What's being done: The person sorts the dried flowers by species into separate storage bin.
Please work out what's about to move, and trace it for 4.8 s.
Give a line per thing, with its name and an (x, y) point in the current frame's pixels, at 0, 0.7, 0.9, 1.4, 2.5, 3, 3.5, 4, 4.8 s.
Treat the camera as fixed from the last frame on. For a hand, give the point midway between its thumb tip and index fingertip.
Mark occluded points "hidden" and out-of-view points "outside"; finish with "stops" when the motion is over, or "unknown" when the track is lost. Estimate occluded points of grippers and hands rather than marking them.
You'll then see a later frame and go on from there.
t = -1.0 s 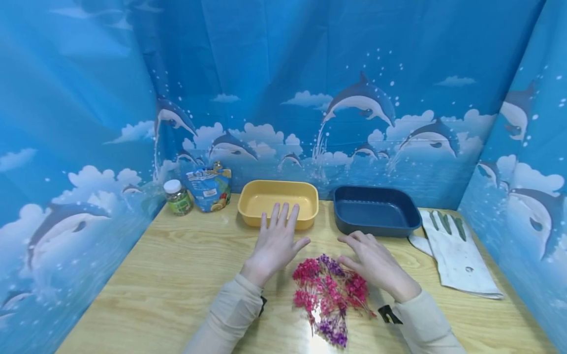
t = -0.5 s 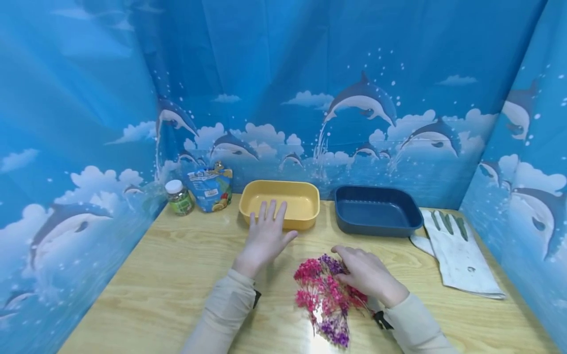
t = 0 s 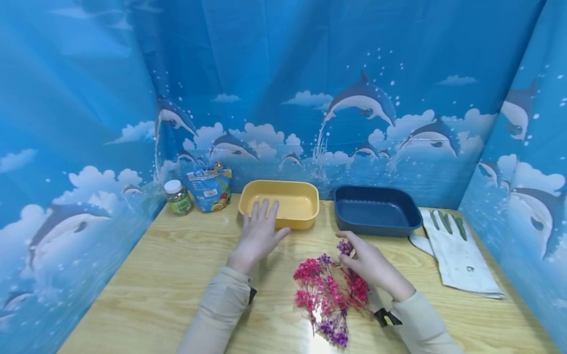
small purple dried flower sprig: (345, 249) (350, 237) (353, 231) (343, 208) (289, 186) (273, 189) (255, 207) stops
left hand: (282, 215) (264, 205) (250, 199) (237, 201) stops
right hand: (336, 245) (342, 230) (350, 224) (339, 205) (282, 184) (267, 190) (268, 183) (295, 190) (317, 261)

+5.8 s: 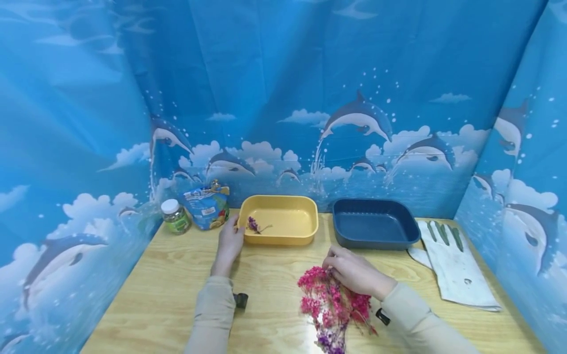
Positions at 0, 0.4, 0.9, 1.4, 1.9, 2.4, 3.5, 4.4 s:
branched purple dried flower sprig: (330, 274) (331, 278) (330, 278) (333, 282) (343, 278) (352, 280) (352, 262) (309, 220)
right hand: (326, 272) (322, 282) (324, 280) (324, 277) (338, 291) (345, 289) (349, 259) (309, 212)

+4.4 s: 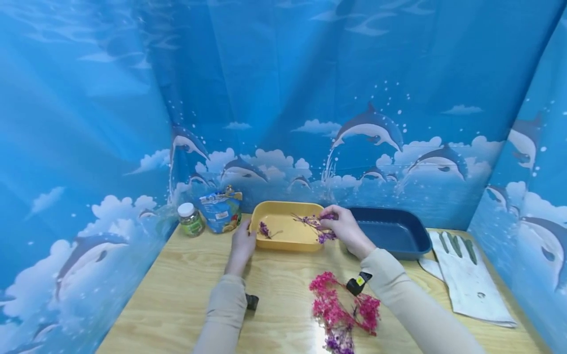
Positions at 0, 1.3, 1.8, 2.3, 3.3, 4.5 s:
branched purple dried flower sprig: (319, 227) (285, 221) (279, 230) stops
right hand: (319, 219) (289, 213) (289, 212) (299, 209) (331, 325) (326, 350)

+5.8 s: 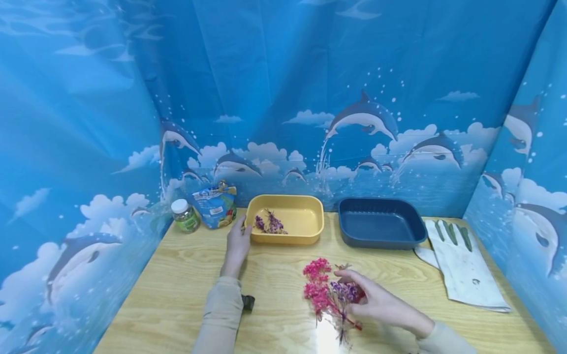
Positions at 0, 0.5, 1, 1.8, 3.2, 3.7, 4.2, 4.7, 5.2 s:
bushy purple dried flower sprig: (345, 295) (350, 304) (349, 267) (312, 203) (302, 215) stops
left hand: (246, 220) (245, 220) (245, 219) (246, 220) (246, 220) (277, 216) (347, 263) (353, 279) (352, 279)
right hand: (339, 290) (338, 303) (340, 258) (307, 198) (332, 186) (415, 193) (428, 223) (422, 233) (415, 234)

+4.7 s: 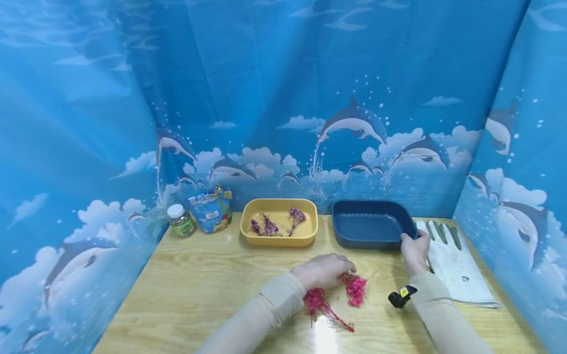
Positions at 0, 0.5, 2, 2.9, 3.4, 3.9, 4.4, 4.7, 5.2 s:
short pink dried flower sprig: (354, 288) (353, 288) (342, 205) (337, 218) stops
long-stemmed pink dried flower sprig: (319, 302) (319, 302) (319, 302) (319, 302) (319, 302) (319, 302) (325, 310) (330, 306) (335, 285)
dark blue storage bin: (374, 225) (367, 224) (361, 225) stops
left hand: (347, 279) (346, 279) (334, 212) (343, 223) (355, 273) (340, 315) (323, 316) (332, 315) (342, 291)
right hand: (412, 233) (406, 233) (396, 233) stops

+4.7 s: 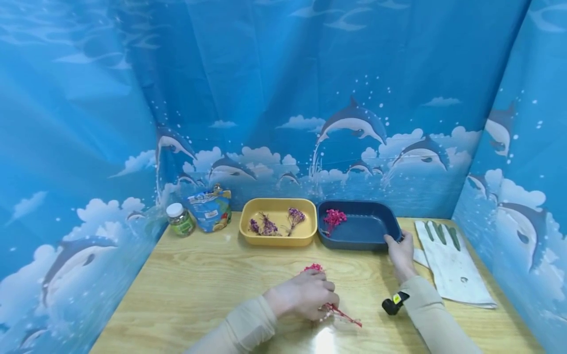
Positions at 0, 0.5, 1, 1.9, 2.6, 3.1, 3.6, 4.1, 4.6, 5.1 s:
long-stemmed pink dried flower sprig: (329, 306) (334, 285) (331, 262) (345, 215) (353, 216) (351, 232) stops
bushy pink dried flower sprig: (312, 270) (312, 270) (312, 270) (312, 270) (312, 270) (312, 270) (312, 270) (312, 270) (312, 270) (321, 295)
left hand: (330, 315) (341, 291) (341, 266) (349, 219) (354, 222) (350, 217) (344, 214) (337, 244) (333, 289) (315, 305)

